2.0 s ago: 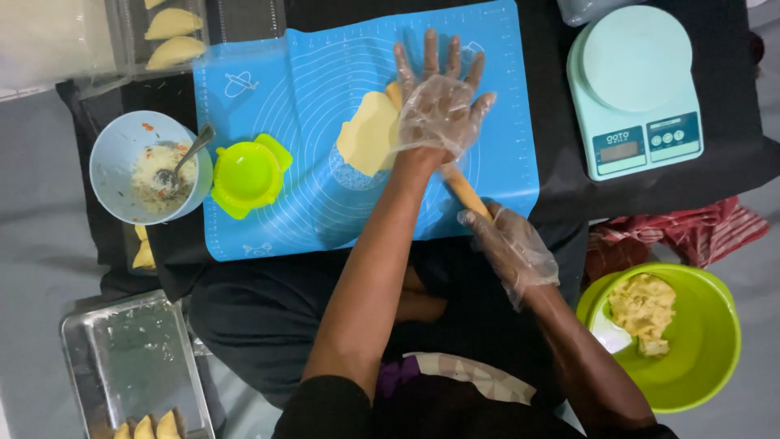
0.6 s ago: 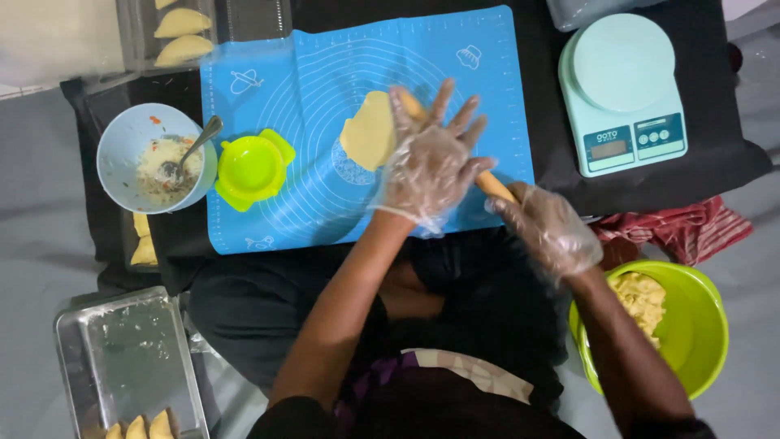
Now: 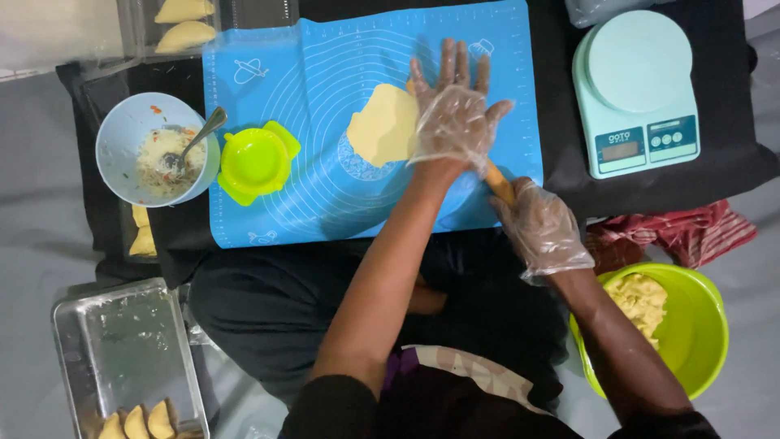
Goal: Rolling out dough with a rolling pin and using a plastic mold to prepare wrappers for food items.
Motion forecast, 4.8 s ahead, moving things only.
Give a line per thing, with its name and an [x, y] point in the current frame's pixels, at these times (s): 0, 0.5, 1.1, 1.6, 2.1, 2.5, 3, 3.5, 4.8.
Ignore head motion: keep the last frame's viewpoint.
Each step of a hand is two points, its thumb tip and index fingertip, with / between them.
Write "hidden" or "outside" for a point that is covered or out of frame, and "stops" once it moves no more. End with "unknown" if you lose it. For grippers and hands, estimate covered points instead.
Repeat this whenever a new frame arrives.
wooden rolling pin: [474, 151] [466, 160] [381, 191] [328, 184] [322, 174] [327, 172] [339, 180] [320, 165] [330, 178]
left hand: [506, 103]/[481, 54] [474, 178]/[460, 118] [369, 227]/[376, 222] [318, 209]/[327, 201] [312, 227]/[296, 222] [312, 220]/[303, 212] [326, 228]/[304, 229] [304, 228]/[296, 223] [312, 233]/[300, 251]
right hand: [496, 201]/[518, 194] [512, 197]/[518, 187] [403, 244]/[403, 221] [340, 104]/[321, 81] [346, 89]/[306, 44] [371, 61]/outside [355, 74]/[316, 21] [307, 33]/[310, 27] [319, 58]/[313, 4]

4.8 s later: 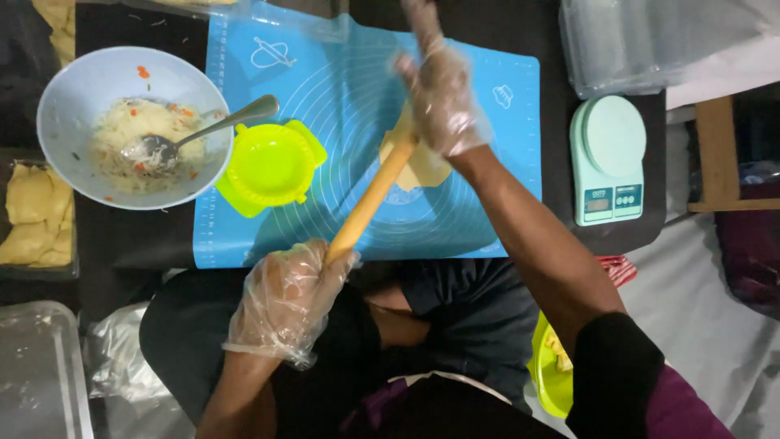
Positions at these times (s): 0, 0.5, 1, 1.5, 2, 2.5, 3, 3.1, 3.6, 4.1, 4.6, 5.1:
wooden rolling pin: [375, 195] [351, 198] [363, 188] [349, 195] [395, 213] [357, 204] [385, 201] [408, 212] [381, 234] [374, 233] stops
left hand: [347, 258]/[320, 278] [337, 275]/[298, 275] [332, 266]/[309, 280] [339, 261]/[301, 279] [359, 277]/[333, 289] [342, 278]/[307, 279] [363, 300]/[363, 301] [379, 305]/[373, 303] [437, 198]/[425, 127] [449, 165]/[455, 106] [479, 207]/[495, 143] [443, 160]/[450, 102]
right hand: [394, 57]/outside [319, 87]/[346, 12] [426, 21]/outside [330, 89]/[349, 17] [405, 80]/outside [316, 85]/[352, 4] [427, 184]/[413, 185] [400, 247]/[390, 230] [373, 266]/[355, 261] [359, 254]/[350, 239] [356, 261]/[354, 267] [356, 257]/[343, 243]

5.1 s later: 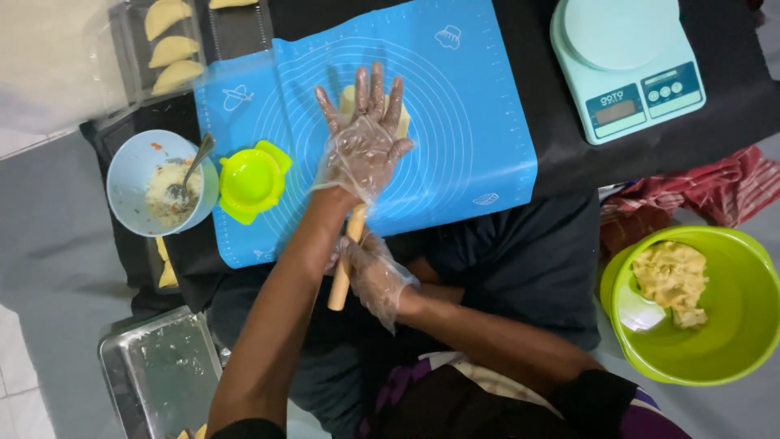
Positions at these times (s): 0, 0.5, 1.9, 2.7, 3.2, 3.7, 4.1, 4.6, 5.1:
wooden rolling pin: [357, 218] [392, 232] [418, 191] [384, 195] [364, 198] [349, 197] [342, 194] [293, 220] [295, 215]
left hand: [411, 138]/[398, 81] [431, 167]/[420, 98] [475, 124]/[454, 64] [401, 240]/[407, 223] [369, 244]/[390, 231] [356, 254]/[370, 239] [347, 259]/[363, 251] [267, 271]/[272, 256] [270, 257]/[258, 246]
right hand: [343, 242]/[335, 232] [379, 252]/[376, 251] [420, 212]/[412, 223] [398, 231]/[411, 191] [339, 136]/[322, 101] [293, 125]/[267, 64] [289, 91]/[269, 32] [309, 158]/[270, 126] [310, 141]/[268, 99]

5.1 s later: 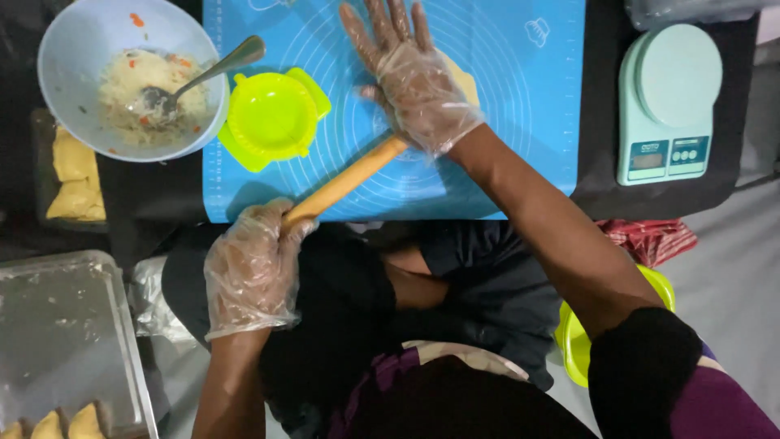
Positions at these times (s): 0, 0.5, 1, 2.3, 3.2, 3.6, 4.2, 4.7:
wooden rolling pin: [351, 178] [374, 203] [370, 179] [388, 193] [473, 181] [508, 179] [574, 95] [586, 103]
lime green plastic dumpling mold: [272, 117] [272, 117] [272, 117] [272, 117] [272, 117] [272, 117] [284, 94] [344, 162]
left hand: [308, 224]/[289, 207] [317, 248]/[310, 229] [323, 222]/[312, 196] [337, 244]/[334, 223] [514, 128]/[508, 73] [601, 141]/[603, 80] [344, 116]/[324, 106] [411, 202]/[392, 144]
right hand: [366, 89]/[345, 16] [395, 133]/[410, 50] [384, 76]/[377, 4] [422, 129]/[432, 60] [471, 209]/[456, 197] [503, 217]/[491, 210] [558, 134]/[587, 118] [464, 179]/[465, 169]

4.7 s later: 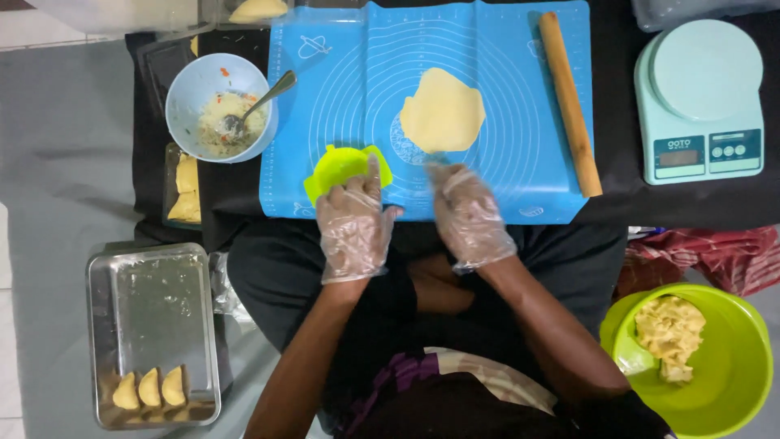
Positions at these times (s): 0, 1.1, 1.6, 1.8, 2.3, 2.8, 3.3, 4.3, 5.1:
lime green plastic dumpling mold: [347, 178] [439, 132] [432, 127] [431, 127] [434, 127] [435, 127] [438, 129] [335, 154] [339, 161]
left hand: [397, 209]/[370, 158] [403, 134]/[396, 136] [393, 130]/[387, 132] [390, 130]/[387, 134] [392, 128]/[386, 129] [389, 131]/[391, 135] [386, 139]/[388, 146] [279, 161]/[282, 159] [295, 176]/[289, 165]
right hand: [428, 183]/[433, 175] [479, 111]/[483, 110] [467, 106]/[474, 99] [465, 107]/[472, 102] [469, 104]/[475, 100] [468, 97]/[473, 100] [466, 97]/[477, 100] [383, 129]/[370, 132] [382, 164]/[385, 162]

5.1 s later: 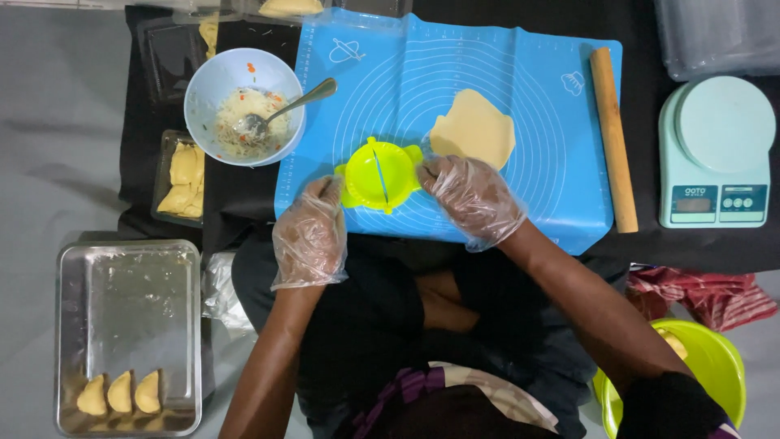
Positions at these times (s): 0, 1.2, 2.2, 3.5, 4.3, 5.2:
flat sheet of dough: [473, 132] [479, 143] [483, 148] [463, 179] [395, 180] [389, 187]
left hand: [345, 192]/[338, 179] [443, 102]/[457, 92] [468, 122]/[471, 109] [447, 190]/[456, 168] [364, 185]/[365, 163] [348, 175]/[345, 160]
right hand: [427, 184]/[430, 182] [491, 95]/[489, 95] [501, 102]/[500, 93] [505, 169]/[507, 157] [410, 161]/[406, 149] [384, 149]/[379, 138]

